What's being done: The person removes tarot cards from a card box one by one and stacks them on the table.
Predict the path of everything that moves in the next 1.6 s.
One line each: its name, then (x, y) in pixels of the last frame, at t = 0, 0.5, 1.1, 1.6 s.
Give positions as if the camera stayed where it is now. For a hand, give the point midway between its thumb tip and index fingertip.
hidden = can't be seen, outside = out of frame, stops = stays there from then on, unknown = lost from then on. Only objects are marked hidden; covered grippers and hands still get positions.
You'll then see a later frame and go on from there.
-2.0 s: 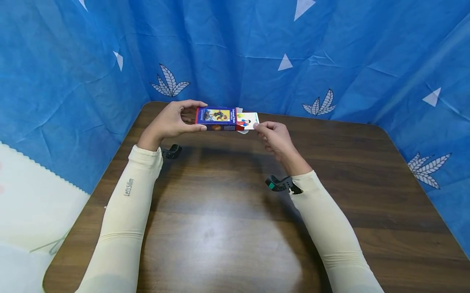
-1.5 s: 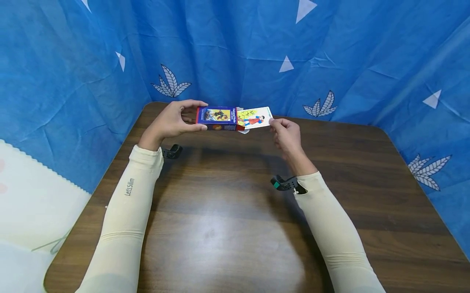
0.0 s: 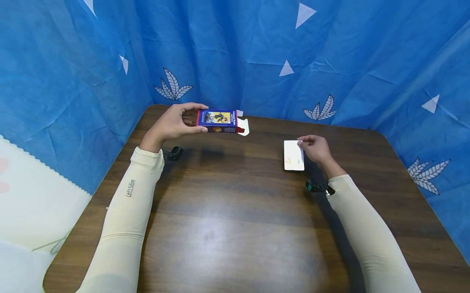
right hand: (301, 141) (297, 148) (297, 151) (295, 144)

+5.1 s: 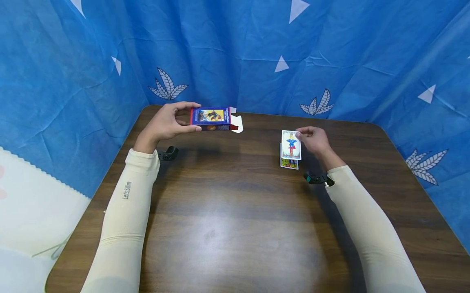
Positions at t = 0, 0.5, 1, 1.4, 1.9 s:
tarot card with blue-clad figure: (291, 145) (290, 153) (288, 155) (288, 155) (284, 160)
right hand: (299, 132) (297, 142) (295, 145) (296, 145) (259, 119)

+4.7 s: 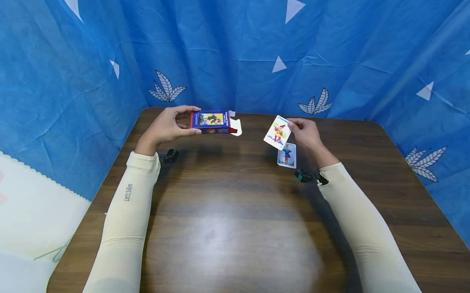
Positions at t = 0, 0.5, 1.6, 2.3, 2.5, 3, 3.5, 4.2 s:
tarot card with red and yellow figure: (278, 133) (290, 145) (287, 152) (282, 146) stops
right hand: (289, 121) (298, 134) (293, 144) (248, 120) (238, 122) (231, 129) (238, 130) (251, 128)

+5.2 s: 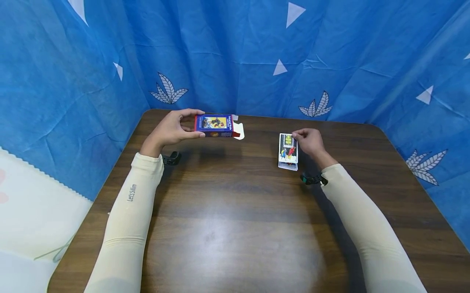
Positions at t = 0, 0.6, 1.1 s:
right hand: (295, 133) (292, 143) (291, 144)

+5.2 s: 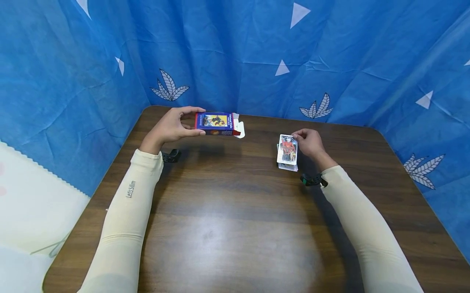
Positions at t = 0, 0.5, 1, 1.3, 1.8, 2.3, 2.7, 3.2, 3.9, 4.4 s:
pale tarot card with seated figure: hidden hidden hidden hidden hidden hidden hidden (241, 124) (244, 120) (251, 119)
right hand: (296, 135) (294, 141) (292, 145) (292, 143) (256, 121) (238, 124) (236, 129) (244, 126) (251, 124) (266, 116)

